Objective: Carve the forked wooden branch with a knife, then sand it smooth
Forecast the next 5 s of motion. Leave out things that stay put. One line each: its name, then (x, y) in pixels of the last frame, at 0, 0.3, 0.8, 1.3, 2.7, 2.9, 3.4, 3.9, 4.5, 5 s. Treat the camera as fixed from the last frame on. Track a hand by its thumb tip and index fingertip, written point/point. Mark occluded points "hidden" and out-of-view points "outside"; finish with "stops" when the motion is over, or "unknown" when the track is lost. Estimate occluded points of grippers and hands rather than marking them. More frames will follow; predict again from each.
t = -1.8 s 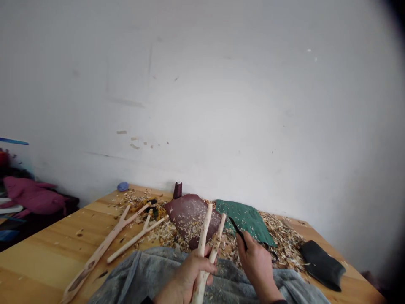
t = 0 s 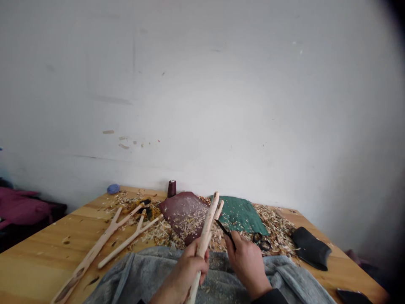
black and blue carving knife: (230, 238) (227, 239) (222, 243) (220, 247) (221, 244) (223, 243) (219, 248) (219, 249) (227, 242) (224, 244)
left hand: (205, 269)/(207, 256) (206, 267)/(210, 253) (206, 253)/(204, 259) (187, 229)/(206, 255) (207, 244)/(207, 245) (209, 244)/(207, 246) (212, 248)/(205, 249) (211, 248)/(203, 249) (213, 254)/(205, 260) (213, 254)/(204, 259)
right hand: (228, 236)/(231, 245) (226, 237)/(229, 246) (222, 241)/(224, 249) (217, 246)/(221, 254) (222, 246)/(224, 252) (222, 245)/(224, 252) (219, 247)/(222, 254) (219, 247)/(221, 254) (223, 242)/(225, 250) (222, 243)/(224, 253)

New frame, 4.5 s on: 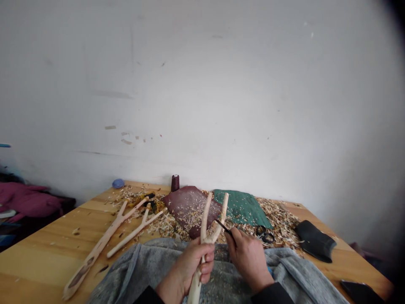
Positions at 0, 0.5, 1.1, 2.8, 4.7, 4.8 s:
black and blue carving knife: (230, 234) (228, 236) (225, 237) (219, 242) stops
left hand: (217, 246)/(209, 251) (217, 246)/(208, 250) (214, 239)/(210, 238) unknown
right hand: (227, 234)/(229, 242) (225, 236)/(228, 245) (227, 236)/(223, 233) (216, 246)/(217, 247) stops

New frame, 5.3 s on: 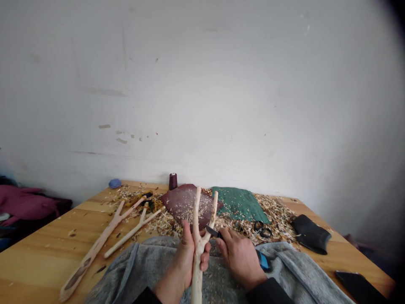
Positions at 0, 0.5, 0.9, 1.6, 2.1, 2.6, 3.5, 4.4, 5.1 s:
black and blue carving knife: (222, 237) (216, 242) (216, 241) (228, 230) (227, 232) (224, 236) (219, 239) (223, 236) (218, 242)
left hand: (185, 219)/(207, 237) (184, 219)/(205, 234) (191, 218)/(207, 240) (210, 248)/(211, 231) (210, 249)/(209, 238) (214, 245)/(212, 237) (213, 249)/(213, 238) (211, 247)/(211, 238) (211, 245)/(207, 241)
right hand: (217, 240)/(218, 240) (215, 242)/(217, 243) (214, 243)/(215, 243) (226, 232)/(228, 236) (224, 235)/(226, 241) (222, 237)/(224, 241) (223, 240)/(223, 243) (225, 239)/(225, 242) (221, 242)/(222, 246)

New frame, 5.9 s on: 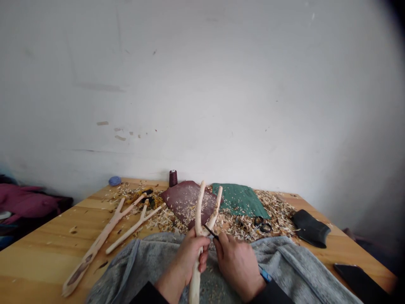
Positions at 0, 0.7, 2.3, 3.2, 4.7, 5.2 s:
pale forked wooden branch: (200, 236) (205, 236) (211, 241) (207, 237) stops
black and blue carving knife: (218, 239) (223, 237) (229, 233) (224, 239) (233, 232) (231, 232)
left hand: (212, 239)/(206, 237) (215, 239)/(212, 232) (215, 251)/(214, 239) (213, 245)/(213, 235) (218, 240)/(214, 236) (218, 240)/(215, 238)
right hand: (221, 238)/(222, 243) (224, 237)/(225, 241) (228, 236)/(230, 241) (226, 238)/(228, 245) (230, 233)/(232, 239) (229, 234)/(232, 240)

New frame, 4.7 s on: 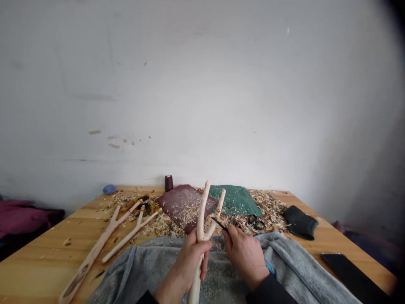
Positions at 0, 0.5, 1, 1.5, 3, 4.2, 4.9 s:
black and blue carving knife: (227, 231) (226, 232) (223, 235) (221, 237) (217, 241) (224, 235) (223, 235)
right hand: (224, 233)/(227, 238) (224, 234)/(227, 240) (223, 236)/(225, 242) (220, 238)/(223, 245) (218, 240)/(222, 248) (223, 236)/(226, 243) (222, 236)/(226, 243)

